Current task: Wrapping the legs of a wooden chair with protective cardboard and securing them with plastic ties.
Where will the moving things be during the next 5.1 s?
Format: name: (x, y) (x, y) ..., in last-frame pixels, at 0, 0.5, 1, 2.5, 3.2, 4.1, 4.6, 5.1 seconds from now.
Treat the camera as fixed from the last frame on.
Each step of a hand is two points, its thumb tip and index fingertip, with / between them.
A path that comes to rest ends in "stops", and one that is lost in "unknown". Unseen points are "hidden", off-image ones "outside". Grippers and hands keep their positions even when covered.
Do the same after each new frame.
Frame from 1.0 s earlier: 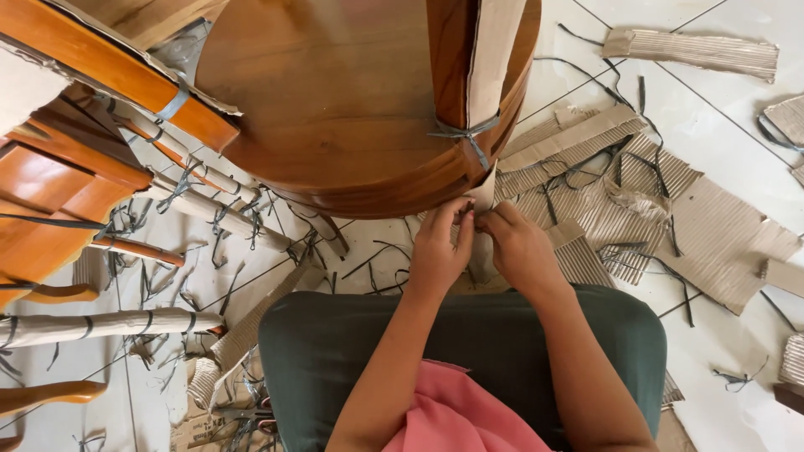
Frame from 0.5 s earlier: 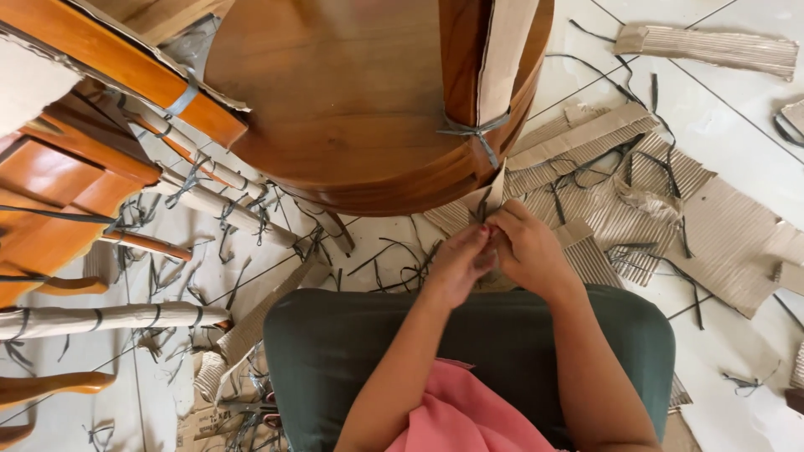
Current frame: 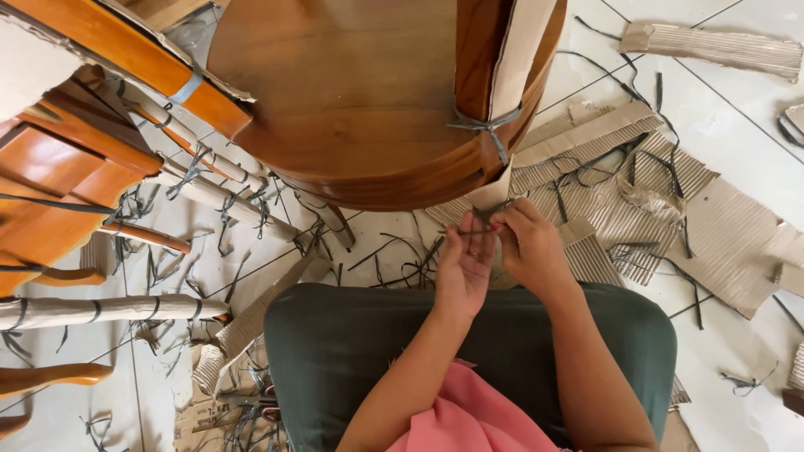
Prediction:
dark gray plastic tie: (485, 220) (484, 218) (481, 217) (503, 195) (497, 207) stops
left hand: (450, 229)/(458, 230) (472, 224)/(482, 222) (442, 222)/(450, 221) (487, 202)/(503, 197) (490, 213)/(504, 204) (482, 210)/(485, 198) (493, 236)/(491, 191) (492, 221)/(450, 188)
right hand: (501, 222)/(495, 227) (494, 224)/(488, 227) (508, 209)/(504, 215) (520, 186)/(521, 192) (496, 218)/(496, 218) (497, 205)/(503, 205) (508, 212)/(500, 213) (503, 201)/(495, 212)

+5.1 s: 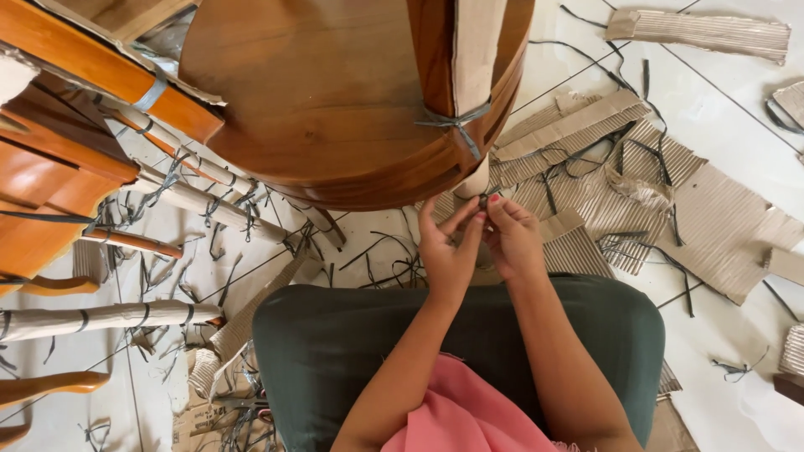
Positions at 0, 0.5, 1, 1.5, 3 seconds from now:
dark gray plastic tie: (484, 201) (479, 201) (473, 201) (474, 200) (508, 200)
left hand: (479, 218)/(436, 186) (475, 208)/(432, 186) (456, 208)/(432, 214) (438, 213)/(414, 217) (451, 309)/(445, 312)
right hand: (491, 196)/(483, 208) (480, 210)/(481, 203) (498, 195)/(490, 195) (505, 201)/(507, 186) (427, 275)/(426, 274)

